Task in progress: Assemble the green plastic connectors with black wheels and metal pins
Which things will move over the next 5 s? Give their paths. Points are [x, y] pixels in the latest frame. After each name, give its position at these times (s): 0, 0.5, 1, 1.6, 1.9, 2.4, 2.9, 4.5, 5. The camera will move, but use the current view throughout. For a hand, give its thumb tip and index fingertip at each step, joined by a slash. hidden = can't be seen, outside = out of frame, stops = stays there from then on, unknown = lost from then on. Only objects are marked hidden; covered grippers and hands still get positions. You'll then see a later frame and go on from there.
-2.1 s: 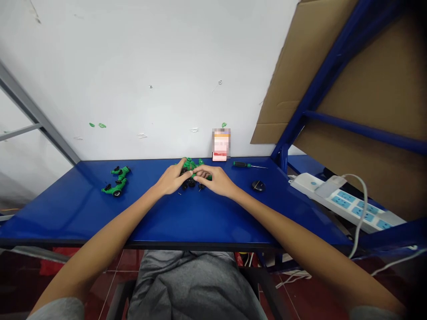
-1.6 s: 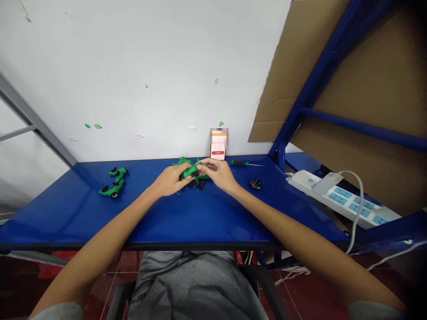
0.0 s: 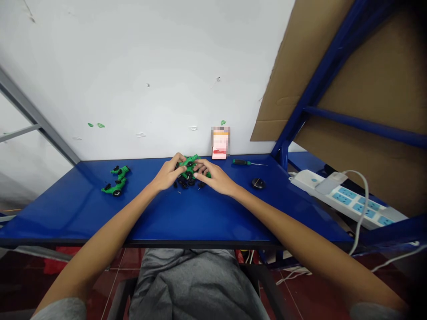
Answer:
green plastic toy scooter body: [189, 165] [201, 167] [206, 167] [209, 165] [210, 163] [210, 165] stops
small screwdriver with red and blue handle: hidden hidden [183, 162] [191, 167] [191, 168] [193, 169] [185, 160] hidden hidden
left hand: [186, 167]/[185, 165] [196, 173]/[193, 170] [186, 166]/[190, 168] [191, 166]/[191, 173] [191, 168]/[193, 173] [196, 166]/[195, 174] [188, 161]/[190, 164] unknown
right hand: [194, 175]/[192, 164] [198, 165]/[197, 163] [202, 161]/[203, 164] [207, 157]/[207, 163] [206, 158]/[207, 163] [207, 158]/[207, 165] stops

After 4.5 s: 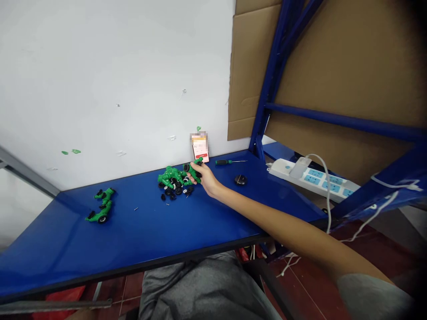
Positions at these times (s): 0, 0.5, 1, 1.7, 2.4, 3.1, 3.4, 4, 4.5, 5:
green plastic toy scooter body: [194, 171] [194, 173] [192, 173] [187, 182] [186, 174] [185, 174] [186, 174] [190, 177] stops
small screwdriver with red and blue handle: hidden hidden hidden [175, 195] hidden hidden hidden hidden [174, 178] [177, 183]
right hand: [189, 162]/[193, 170] [188, 164]/[191, 172] [188, 164]/[189, 174] [179, 175]/[184, 181] [178, 177]/[185, 173] [179, 176]/[186, 173] [178, 177]/[186, 174] [188, 167]/[187, 171] [187, 167]/[190, 171] [186, 169]/[190, 172]

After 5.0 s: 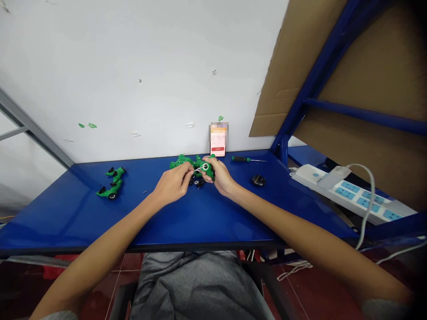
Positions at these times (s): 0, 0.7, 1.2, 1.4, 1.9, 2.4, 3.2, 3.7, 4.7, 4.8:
green plastic toy scooter body: [207, 169] [207, 170] [213, 164] [212, 164] [198, 166] [197, 167] [194, 169] [193, 172] [208, 173] [208, 174]
left hand: [191, 172]/[192, 175] [196, 171]/[194, 177] [176, 170]/[189, 166] [175, 168]/[186, 164] [194, 174]/[191, 164] [192, 170]/[191, 166] [184, 168]/[186, 165] [185, 162]/[182, 181] [186, 170]/[191, 169] [184, 170]/[190, 169]
right hand: [203, 159]/[207, 163] [203, 157]/[205, 166] [209, 155]/[213, 161] [208, 156]/[211, 162] [201, 166]/[199, 163] [194, 168]/[195, 165] [196, 168]/[191, 162] [191, 171]/[189, 166] [204, 161]/[202, 166] [203, 162]/[202, 166]

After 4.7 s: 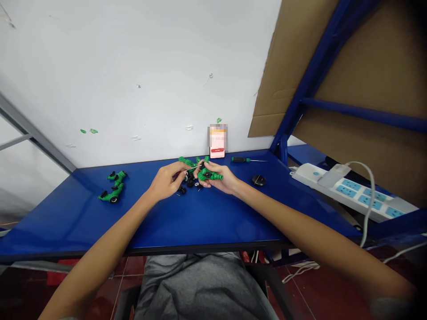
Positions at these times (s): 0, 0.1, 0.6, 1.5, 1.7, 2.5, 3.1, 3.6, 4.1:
small screwdriver with red and blue handle: [187, 171] [187, 171] [187, 173] [182, 165] [184, 168] [181, 166] stops
left hand: [185, 172]/[191, 171] [184, 172]/[190, 171] [185, 174]/[188, 174] [184, 166]/[180, 164] [186, 166]/[182, 169] [180, 161]/[178, 172] [180, 164]/[175, 166] [180, 166]/[175, 167] [177, 159]/[170, 168]

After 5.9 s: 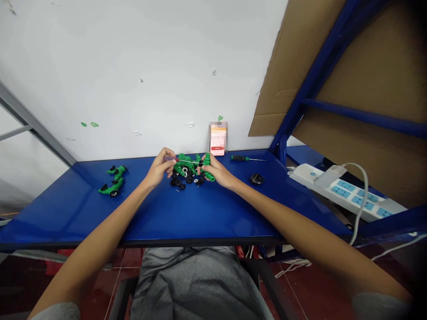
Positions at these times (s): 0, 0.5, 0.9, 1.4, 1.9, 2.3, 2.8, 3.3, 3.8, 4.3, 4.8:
green plastic toy scooter body: hidden hidden hidden [205, 168] [203, 173] [203, 171] [205, 172] [203, 175] stops
small screwdriver with red and blue handle: [177, 160] [179, 162] [177, 163] [180, 163] [185, 162] [182, 167] [177, 173] stops
left hand: [179, 159]/[173, 158] [180, 157]/[171, 168] [180, 157]/[175, 164] [181, 160]/[178, 168] [192, 177]/[193, 166] [188, 187]/[188, 184] [186, 177]/[186, 179] [187, 174]/[184, 175] stops

